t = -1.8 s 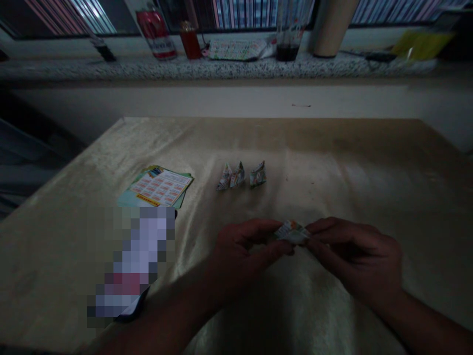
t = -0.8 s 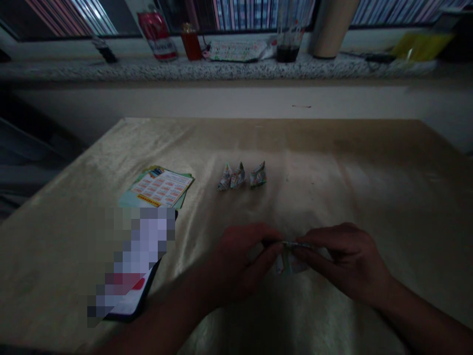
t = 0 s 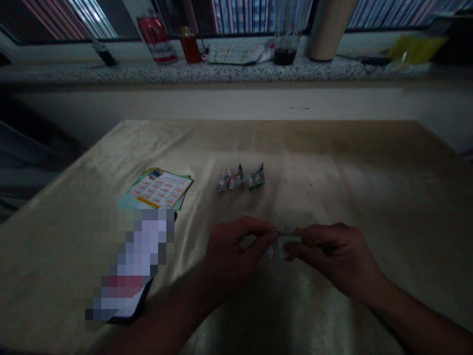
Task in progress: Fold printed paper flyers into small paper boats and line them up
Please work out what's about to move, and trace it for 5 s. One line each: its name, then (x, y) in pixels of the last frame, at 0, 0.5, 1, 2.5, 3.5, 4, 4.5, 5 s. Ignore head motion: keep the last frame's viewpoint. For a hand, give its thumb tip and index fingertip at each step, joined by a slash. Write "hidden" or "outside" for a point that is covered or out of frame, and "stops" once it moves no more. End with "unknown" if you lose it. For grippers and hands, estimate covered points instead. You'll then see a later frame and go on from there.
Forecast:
folded printed paper flyer: (285, 244) (285, 248) (289, 269) (276, 251) (275, 238) (276, 241) (276, 238) (286, 238)
left hand: (277, 238)/(278, 241) (283, 244)/(286, 247) (287, 253)/(286, 260) (277, 229)/(270, 213) (264, 232)/(261, 234) (268, 229)/(259, 232) (268, 229)/(269, 227) (279, 232)/(278, 236)
right hand: (288, 250)/(285, 251) (290, 243)/(288, 238) (288, 255)/(283, 253) (296, 253)/(282, 244) (286, 235)/(287, 238) (283, 231)/(286, 233) (282, 238)/(278, 229) (283, 244)/(285, 251)

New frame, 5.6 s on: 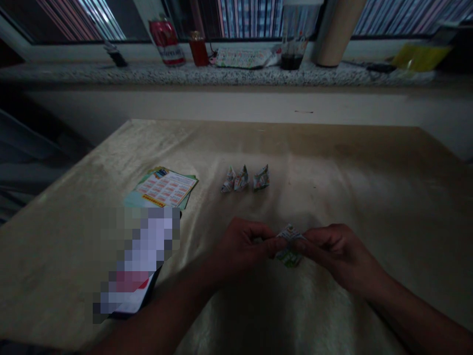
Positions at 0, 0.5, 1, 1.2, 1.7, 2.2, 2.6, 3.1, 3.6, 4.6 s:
folded printed paper flyer: (290, 245) (287, 230) (288, 225) (287, 227) (292, 228) (294, 234) (295, 265) (292, 254) (285, 235) (287, 233)
left hand: (287, 242)/(280, 255) (276, 233)/(284, 228) (277, 234)/(286, 229) (278, 235)/(286, 228) (287, 237)/(288, 236) (287, 243)/(291, 246) (292, 266)/(287, 276) (294, 257)/(283, 265) (287, 238)/(278, 249) (288, 245)/(287, 228)
right hand: (292, 249)/(291, 262) (298, 242)/(293, 230) (299, 238)/(295, 228) (300, 238)/(294, 232) (291, 240)/(287, 235) (293, 243)/(288, 248) (296, 254)/(307, 280) (297, 255)/(304, 282) (288, 262)/(304, 289) (288, 252)/(283, 245)

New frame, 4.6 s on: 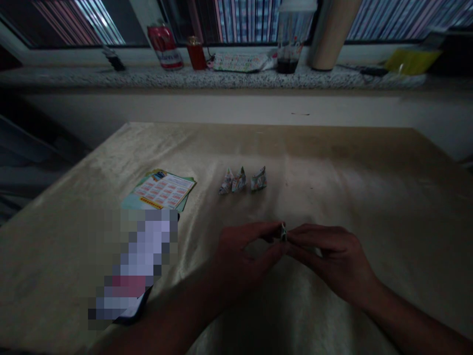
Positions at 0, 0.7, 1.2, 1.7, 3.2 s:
folded printed paper flyer: (284, 234) (302, 254) (302, 260) (288, 248) (293, 251)
left hand: (285, 246)/(284, 228) (295, 268)/(300, 257) (298, 272)/(294, 262) (287, 264)/(292, 251) (290, 257)/(293, 271)
right hand: (285, 252)/(280, 246) (295, 255)/(295, 253) (286, 264)/(294, 246) (300, 266)/(290, 265) (293, 250)/(292, 267)

